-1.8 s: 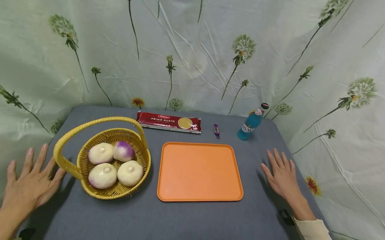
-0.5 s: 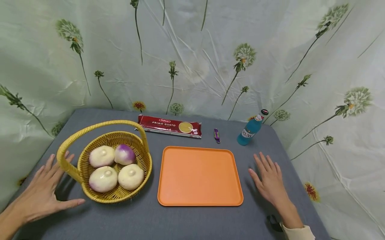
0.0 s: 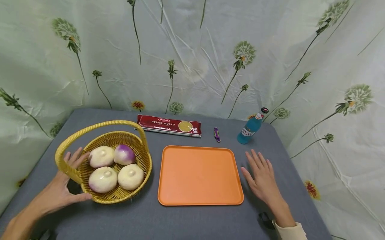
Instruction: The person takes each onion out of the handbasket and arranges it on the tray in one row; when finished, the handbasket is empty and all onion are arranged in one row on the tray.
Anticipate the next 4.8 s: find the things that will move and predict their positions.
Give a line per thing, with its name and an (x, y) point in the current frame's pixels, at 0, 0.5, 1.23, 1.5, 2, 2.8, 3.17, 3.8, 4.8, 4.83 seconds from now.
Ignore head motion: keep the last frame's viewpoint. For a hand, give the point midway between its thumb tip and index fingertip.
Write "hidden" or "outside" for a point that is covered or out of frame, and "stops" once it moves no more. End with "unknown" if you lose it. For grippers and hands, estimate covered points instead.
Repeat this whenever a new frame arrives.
left hand: (87, 177) (90, 171) (92, 170) stops
right hand: (243, 162) (234, 160) (214, 157) (204, 157) (185, 158) (141, 171) (126, 175) (119, 180) stops

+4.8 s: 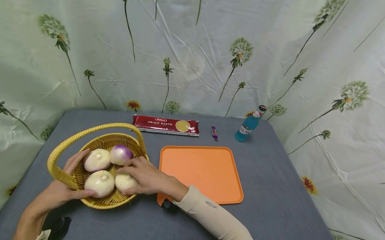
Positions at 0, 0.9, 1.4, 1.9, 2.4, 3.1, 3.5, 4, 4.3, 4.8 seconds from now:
white peeled onion: (127, 181) (127, 181) (126, 180) (131, 176) (146, 168) (160, 164) (166, 163) (170, 163) stops
right hand: (116, 184) (117, 183) (116, 182) (122, 179) (139, 170) (151, 165) (157, 164) (162, 164) stops

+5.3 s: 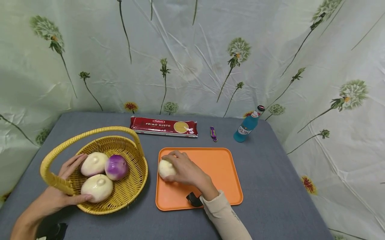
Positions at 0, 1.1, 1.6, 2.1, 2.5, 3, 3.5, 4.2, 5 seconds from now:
right hand: (161, 171) (159, 170) (158, 168) (149, 171) (140, 172) (123, 178) (111, 177) (106, 172) (107, 170)

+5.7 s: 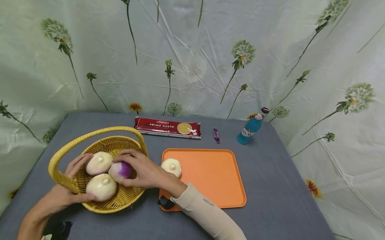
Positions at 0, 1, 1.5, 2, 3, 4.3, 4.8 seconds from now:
purple and white onion: (120, 171) (135, 168) (145, 165) (160, 163) (175, 161) (186, 159) (188, 161)
right hand: (113, 173) (130, 171) (139, 169) (157, 168) (169, 164) (180, 161) (182, 162)

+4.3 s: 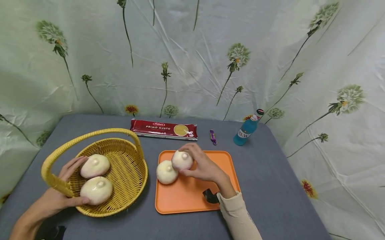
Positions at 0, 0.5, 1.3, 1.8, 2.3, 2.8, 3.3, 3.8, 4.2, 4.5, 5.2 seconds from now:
purple and white onion: (182, 161) (185, 162) (188, 164) (188, 167) stops
right hand: (177, 162) (179, 164) (182, 165) (183, 167) (183, 170) (183, 170) (183, 167) (180, 165) (168, 167) (159, 171) (132, 182)

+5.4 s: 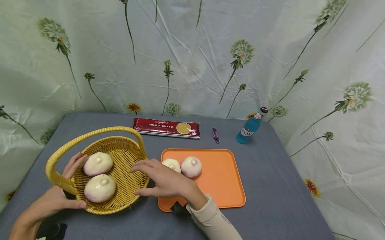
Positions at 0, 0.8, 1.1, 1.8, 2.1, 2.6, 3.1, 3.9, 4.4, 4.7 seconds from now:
large white onion with purple tinge: (100, 188) (100, 188) (100, 188) (100, 189) (100, 190) (104, 194) (105, 193) (113, 185) (128, 179) (136, 178)
right hand: (128, 183) (105, 189) (101, 185) (96, 190) (94, 192) (95, 195) (95, 194) (105, 186) (119, 181) (129, 180)

